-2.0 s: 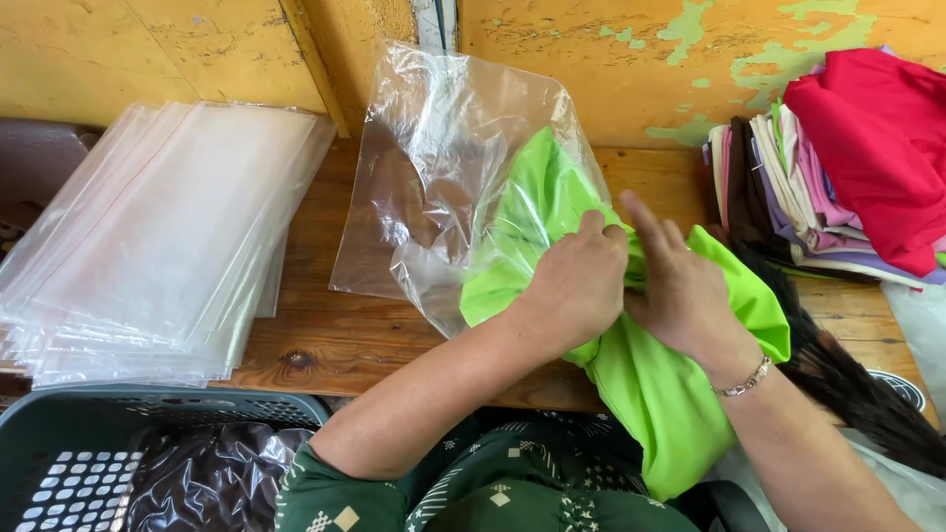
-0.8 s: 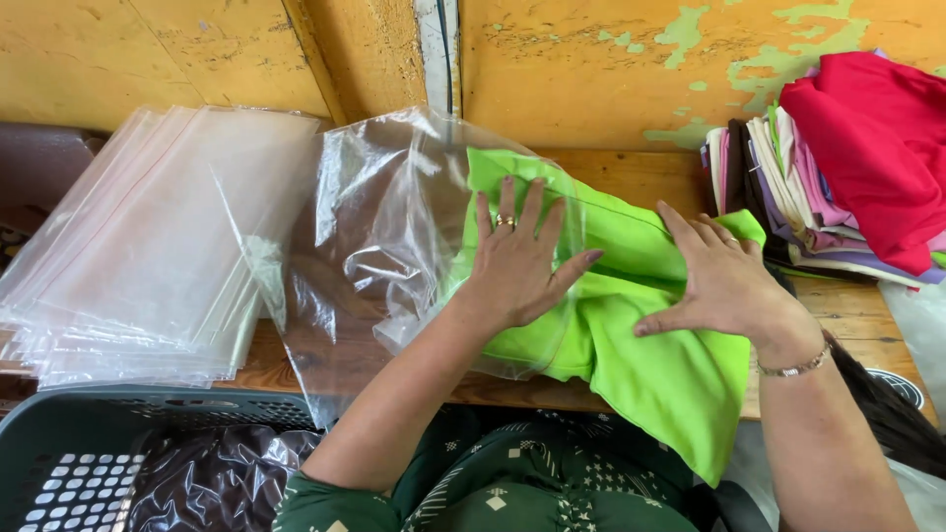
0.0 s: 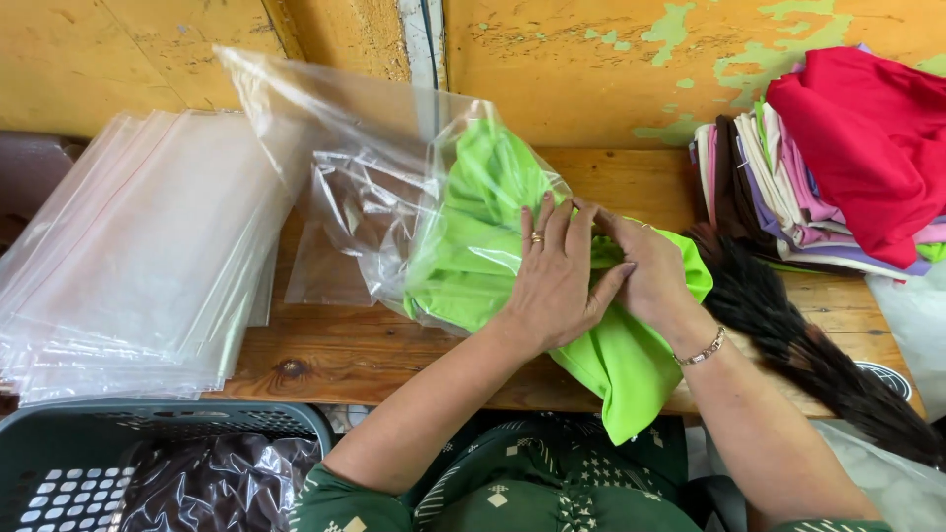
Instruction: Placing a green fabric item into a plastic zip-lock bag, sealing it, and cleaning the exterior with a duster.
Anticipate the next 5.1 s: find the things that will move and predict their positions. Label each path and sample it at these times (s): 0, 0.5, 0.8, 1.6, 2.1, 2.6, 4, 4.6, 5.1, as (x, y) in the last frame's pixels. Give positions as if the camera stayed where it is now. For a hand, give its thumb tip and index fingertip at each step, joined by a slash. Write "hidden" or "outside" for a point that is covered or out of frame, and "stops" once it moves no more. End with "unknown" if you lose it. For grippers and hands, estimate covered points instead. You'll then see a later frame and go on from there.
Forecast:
lime green fabric item: (559, 273) (586, 229) (589, 222) (580, 263) (570, 273) (564, 276) (538, 282) (570, 262) (567, 263)
clear plastic zip-lock bag: (406, 199) (468, 137) (473, 133) (433, 245) (423, 246) (436, 224) (440, 229) (496, 235) (491, 230)
left hand: (633, 273)/(591, 204) (494, 279)/(493, 256) (486, 268)/(462, 253) (597, 249)/(570, 198) (536, 197)/(521, 132) (577, 187)/(580, 186) (583, 193)/(584, 196) (602, 262)/(588, 197) (676, 276)/(656, 276)
right hand: (604, 254)/(583, 208) (655, 215)/(648, 198) (662, 217)/(658, 204) (586, 325)/(597, 261) (572, 337)/(562, 333) (573, 337)/(559, 339) (634, 364)/(598, 328) (694, 312)/(681, 275) (690, 322)/(682, 303)

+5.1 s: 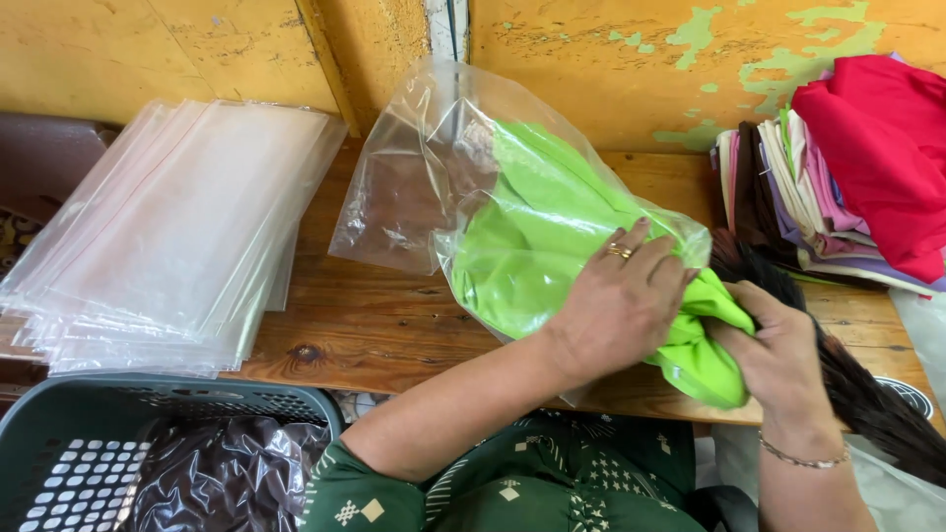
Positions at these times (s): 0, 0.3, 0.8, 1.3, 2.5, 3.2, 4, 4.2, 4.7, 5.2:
lime green fabric item: (584, 259) (637, 286) (563, 249) (553, 249) (567, 267) (547, 257) (514, 192) (573, 230) (536, 272) (532, 262)
clear plastic zip-lock bag: (510, 222) (541, 280) (492, 247) (489, 242) (529, 261) (533, 266) (546, 239) (609, 272) (579, 294) (554, 288)
left hand: (695, 274)/(675, 274) (731, 308)/(720, 233) (661, 269)/(638, 216) (646, 249)/(628, 195) (608, 259)/(576, 191) (639, 297)/(624, 221) (650, 298)/(638, 214) (601, 275)/(579, 199) (607, 320)/(590, 250) (553, 293)/(506, 235)
right hand: (706, 325)/(698, 305) (793, 332)/(777, 301) (662, 300)/(663, 265) (649, 307)/(671, 233) (589, 388)/(607, 328) (636, 265)/(662, 213) unknown

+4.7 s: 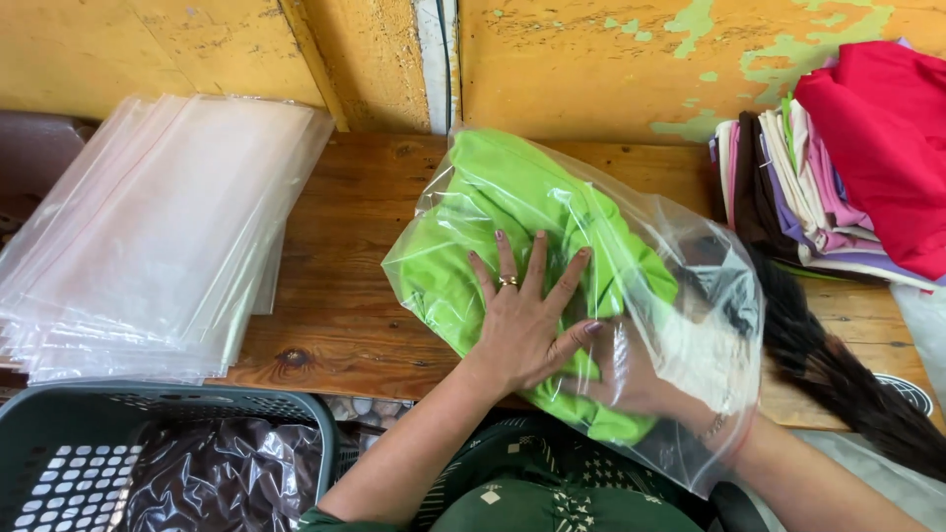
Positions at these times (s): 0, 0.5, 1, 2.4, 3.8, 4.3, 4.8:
lime green fabric item: (532, 273) (528, 264) (542, 265) (489, 233) (478, 297) (479, 282) (466, 288)
clear plastic zip-lock bag: (576, 296) (550, 290) (547, 279) (510, 273) (507, 303) (502, 296) (499, 293)
left hand: (605, 326)/(587, 252) (550, 297)/(501, 236) (533, 293)/(485, 241) (528, 266)/(507, 205) (531, 236)/(502, 209) (498, 194)/(468, 166) (530, 195)/(499, 155)
right hand: (567, 367)/(590, 286) (595, 328)/(596, 283) (594, 257)/(615, 210) (515, 351)/(523, 267) (539, 355)/(530, 295) (561, 295)/(544, 236) (511, 307)/(505, 266)

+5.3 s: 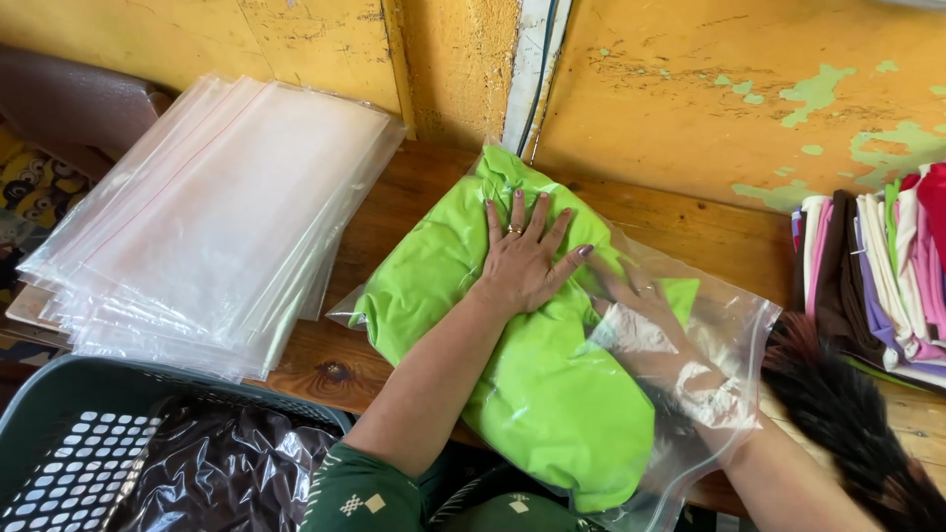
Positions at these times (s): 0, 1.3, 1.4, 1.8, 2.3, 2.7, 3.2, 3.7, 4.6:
lime green fabric item: (517, 318) (542, 322) (540, 316) (543, 315) (570, 308) (562, 305) (559, 298) (556, 302) (554, 327)
clear plastic zip-lock bag: (554, 332) (562, 341) (558, 335) (565, 332) (601, 320) (582, 316) (577, 307) (577, 313) (565, 332)
left hand: (592, 252)/(569, 214) (639, 327)/(613, 265) (620, 326)/(599, 265) (692, 360)/(656, 275) (685, 342)/(654, 260) (643, 329)/(622, 259) (637, 333)/(619, 267) (639, 334)/(616, 268) (740, 308)/(730, 262)
right hand: (589, 335)/(576, 287) (565, 475)/(559, 379) (609, 454)/(605, 365) (786, 363)/(760, 313) (824, 294)/(782, 258) (791, 396)/(737, 354) (671, 337)/(662, 316) (726, 358)/(712, 348) (729, 412)/(746, 405)

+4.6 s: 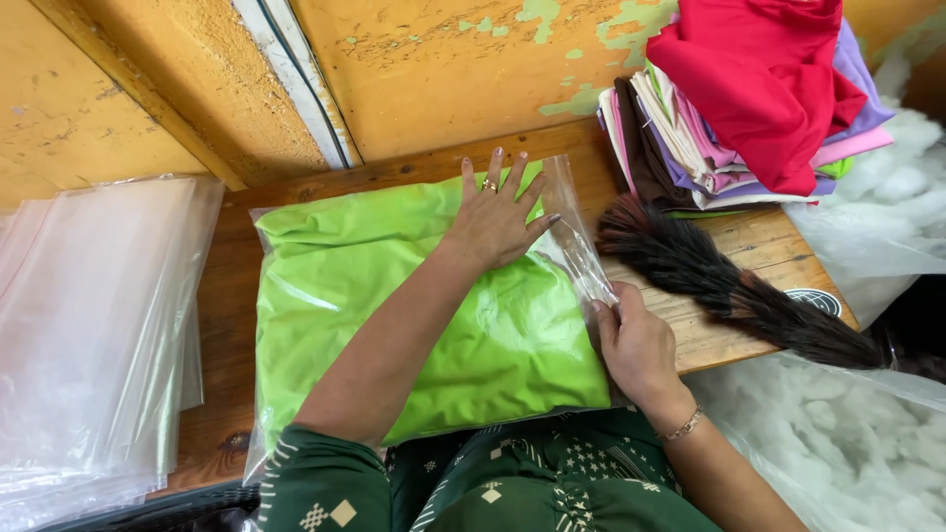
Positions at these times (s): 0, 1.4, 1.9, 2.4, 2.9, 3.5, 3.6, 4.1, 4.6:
lime green fabric item: (426, 303) (437, 301) (442, 264) (449, 267) (434, 286) (454, 272) stops
clear plastic zip-lock bag: (433, 303) (446, 301) (453, 260) (462, 262) (450, 284) (466, 267) stops
left hand: (557, 216)/(542, 180) (478, 275)/(442, 222) (434, 295)/(418, 256) (449, 308)/(438, 267) (422, 286)/(411, 243) (419, 219)/(393, 194) stops
right hand: (596, 305)/(611, 293) (566, 267)/(601, 215) (434, 290)/(444, 233) (449, 303)/(459, 248) (450, 285)/(455, 221) (425, 212)/(441, 177) stops

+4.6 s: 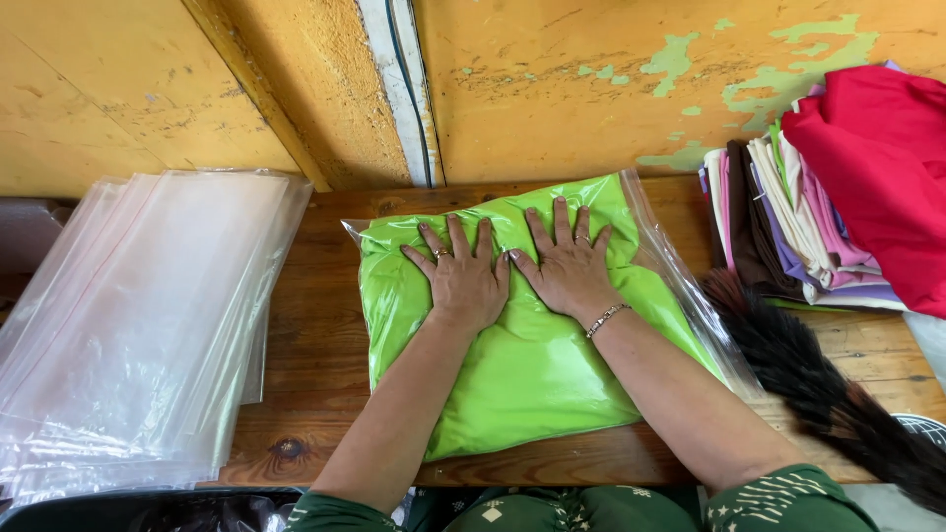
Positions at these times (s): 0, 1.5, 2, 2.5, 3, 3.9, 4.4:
lime green fabric item: (525, 313) (527, 362) (520, 357) (525, 362) (526, 352) (530, 362) (532, 350)
clear plastic zip-lock bag: (540, 310) (537, 364) (532, 356) (537, 360) (538, 352) (544, 364) (547, 352)
left hand: (504, 253)/(483, 222) (463, 283)/(435, 246) (462, 280)/(438, 243) (467, 282)/(439, 241) (466, 268)/(436, 227) (547, 365)/(530, 301) (546, 354)/(525, 296)
right hand: (510, 246)/(530, 210) (483, 326)/(502, 272) (483, 320)/(498, 263) (487, 319)/(500, 260) (487, 305)/(499, 249) (546, 422)/(563, 346) (546, 407)/(561, 332)

